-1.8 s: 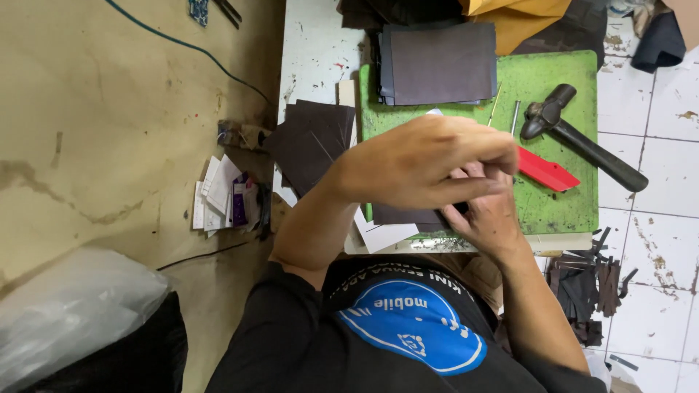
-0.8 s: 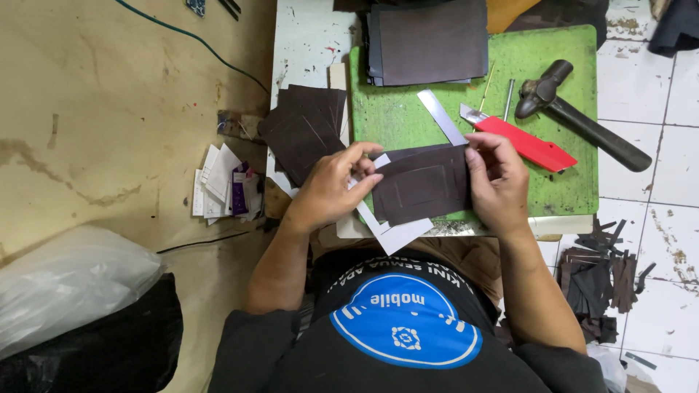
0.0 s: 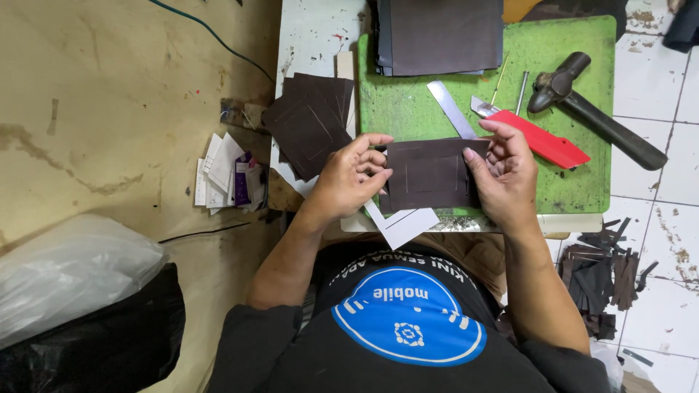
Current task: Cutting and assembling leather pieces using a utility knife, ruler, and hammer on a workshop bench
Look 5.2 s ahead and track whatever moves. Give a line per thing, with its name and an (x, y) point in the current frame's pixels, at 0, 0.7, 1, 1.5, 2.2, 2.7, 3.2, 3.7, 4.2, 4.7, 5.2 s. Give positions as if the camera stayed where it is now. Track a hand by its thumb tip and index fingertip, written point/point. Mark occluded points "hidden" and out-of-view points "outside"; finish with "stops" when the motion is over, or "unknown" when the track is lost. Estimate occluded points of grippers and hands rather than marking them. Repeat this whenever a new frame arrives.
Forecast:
dark brown slit leather panel: (433, 175) (436, 172) (433, 170) (432, 170) (432, 165) (423, 154) (430, 154) stops
left hand: (386, 174)/(389, 139) (389, 171)/(393, 142) (388, 167)/(391, 142) (386, 165)/(391, 143) (387, 160)/(389, 142) (376, 142)/(381, 131) (387, 148)/(387, 130) (388, 155)/(388, 130) stops
right hand: (473, 153)/(491, 124) (481, 149)/(498, 122) (484, 157)/(501, 124) (485, 163)/(502, 124) (483, 160)/(500, 123) (475, 159)/(497, 121) (479, 156)/(495, 124) (485, 155)/(502, 126) stops

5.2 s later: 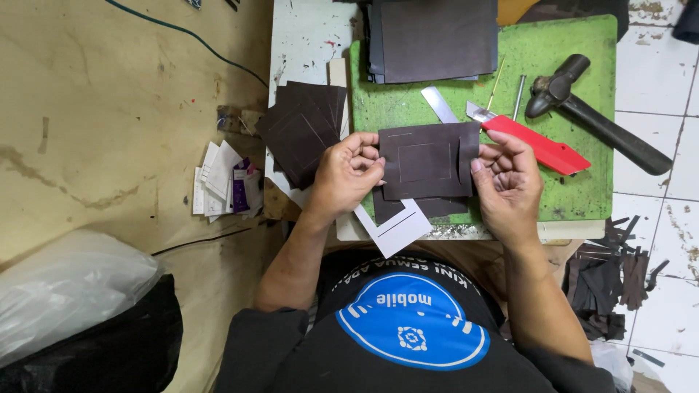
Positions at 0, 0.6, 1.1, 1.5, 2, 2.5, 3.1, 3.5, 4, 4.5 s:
dark brown slit leather panel: (428, 160) (426, 161) (394, 145) (364, 137) (311, 140) stops
dark brown slit leather panel: (434, 205) (434, 205) (434, 205) (434, 205) (434, 205) (408, 189) (376, 184) (405, 180) (403, 178) (411, 175)
white card window template: (386, 216) (386, 216) (386, 216) (378, 209) (469, 170) (497, 142) (474, 122) stops
steel ruler: (443, 110) (443, 110) (443, 110) (443, 110) (443, 110) (443, 110) (443, 110) (443, 110) (443, 110) (450, 130)
left hand: (383, 162)/(382, 141) (393, 165)/(387, 149) (368, 150)/(366, 139) (349, 144)/(351, 130) (282, 164)/(245, 140) (393, 174)/(380, 143) (355, 173)/(346, 171) (377, 173)/(375, 159) (368, 155)/(366, 131) (379, 162)/(377, 154)
right hand: (481, 161)/(498, 134) (474, 160)/(491, 132) (447, 183)/(466, 151) (409, 237)/(401, 218) (519, 195)/(502, 173) (543, 177)/(540, 167) (521, 162)/(527, 154) (470, 189)/(474, 176) (494, 184)/(492, 171) (506, 177)/(501, 165)

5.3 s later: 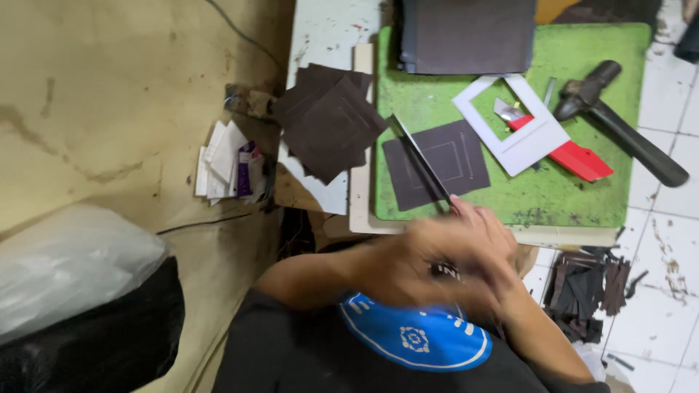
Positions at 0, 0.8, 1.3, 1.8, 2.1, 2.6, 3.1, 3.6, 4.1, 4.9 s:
steel ruler: (424, 164) (396, 167) (396, 172) (399, 174) (399, 171) stops
red utility knife: (561, 150) (561, 150) (548, 145) (575, 199) (607, 208) (503, 204) (466, 195) (445, 192) (435, 184) (444, 187)
right hand: (451, 222)/(454, 199) (419, 229)/(410, 216) (540, 175)/(572, 142) (567, 227)/(588, 208) (586, 233)/(589, 225) (492, 237)/(503, 211) (461, 238)/(482, 199) (442, 240)/(457, 202) (435, 235)/(446, 195) (447, 236)/(459, 197)

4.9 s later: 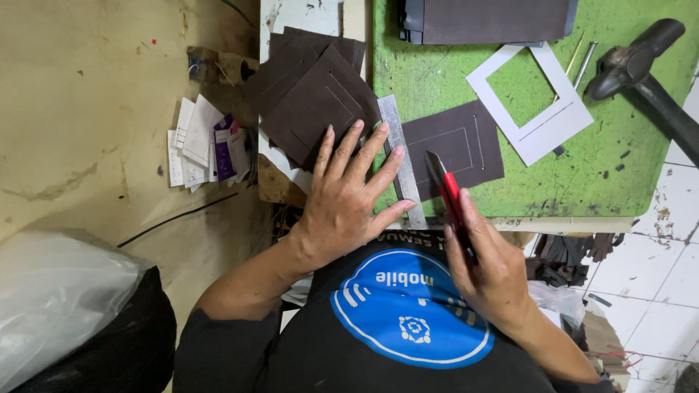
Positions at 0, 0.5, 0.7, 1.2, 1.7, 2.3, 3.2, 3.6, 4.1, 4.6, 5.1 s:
dark brown slit leather panel: (447, 151) (447, 151) (447, 151) (447, 151) (447, 151) (447, 151) (447, 151) (441, 160) (431, 163) (436, 149) (435, 147)
steel ruler: (402, 162) (400, 162) (400, 162) (399, 162) (399, 161) (398, 161) (397, 168) (499, 164) (507, 160) (498, 155) (495, 151)
red utility knife: (453, 203) (436, 199) (436, 198) (434, 198) (431, 190) (433, 213) (438, 204) (559, 209) (562, 209) (550, 202) (544, 199)
left hand: (414, 203)/(401, 151) (411, 199)/(400, 153) (411, 199)/(400, 153) (410, 199)/(399, 153) (410, 200)/(402, 152) (411, 201)/(399, 154) (404, 178)/(390, 140) (408, 174)/(396, 154) (420, 150)/(430, 132) (429, 120)/(444, 101) (421, 135)/(434, 105)
right hand: (450, 234)/(466, 195) (434, 232)/(447, 194) (433, 232)/(446, 194) (432, 231)/(444, 194) (432, 235)/(437, 184) (439, 263)/(443, 211) (415, 222)/(431, 217) (508, 222)/(518, 204) (503, 222)/(511, 205) (495, 216)/(504, 198) (489, 211)/(500, 194)

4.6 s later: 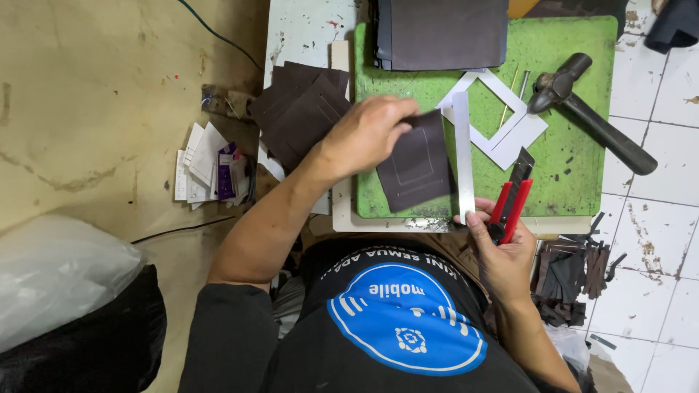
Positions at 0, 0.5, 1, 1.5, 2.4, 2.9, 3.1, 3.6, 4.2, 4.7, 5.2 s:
steel ruler: (463, 157) (461, 157) (457, 158) (457, 158) (456, 158) (456, 158) (455, 157) (398, 173) (389, 173) stops
red utility knife: (512, 199) (508, 198) (504, 199) (504, 199) (504, 198) (503, 198) (502, 199) (442, 214) (430, 211) stops
left hand: (406, 135)/(418, 120) (399, 145)/(408, 119) (410, 183)/(404, 142) (412, 187)/(404, 141) (414, 190)/(404, 139) (413, 190)/(404, 139) (406, 173)/(395, 131) (384, 162)/(381, 134) (392, 180)/(382, 142) stops
right hand: (467, 213)/(474, 199) (463, 211)/(471, 197) (461, 213)/(470, 198) (464, 212)/(471, 199) (463, 210)/(471, 197) (463, 211)/(471, 196) (463, 212)/(471, 199) (410, 225)/(418, 206) (402, 225)/(406, 203) stops

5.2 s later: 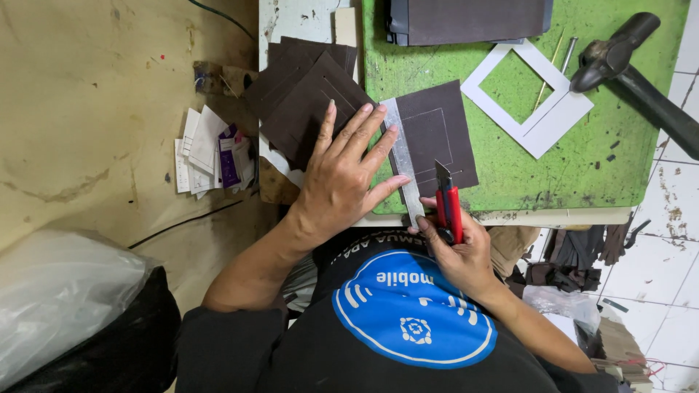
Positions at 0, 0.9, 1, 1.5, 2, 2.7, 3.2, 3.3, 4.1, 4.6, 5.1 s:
dark brown slit leather panel: (428, 141) (428, 141) (428, 141) (428, 141) (428, 141) (428, 141) (428, 141) (428, 141) (434, 147) (423, 175) (427, 154)
steel ruler: (403, 165) (405, 163) (405, 163) (401, 162) (402, 162) (402, 163) (400, 163) (403, 163) (514, 102) stops
red utility knife: (449, 206) (458, 185) (444, 181) (426, 168) (425, 165) (432, 205) (459, 222) (466, 208) (570, 152) stops
left hand: (410, 177)/(397, 130) (411, 178)/(398, 130) (411, 177)/(398, 130) (408, 176)/(396, 131) (407, 180)/(397, 132) (410, 180)/(398, 130) (408, 178)/(397, 131) (410, 179)/(398, 132) (406, 147)/(397, 134) (440, 161)/(445, 151) (424, 111)/(434, 86)
right hand: (417, 221)/(421, 197) (448, 223)/(470, 175) (439, 217)/(459, 173) (424, 207)/(433, 164) (428, 211)/(430, 160) (438, 255)/(442, 205) (444, 245)/(453, 216) (438, 234)/(447, 227) (517, 170)/(527, 154) (521, 164)/(529, 150) (522, 164)/(530, 149)

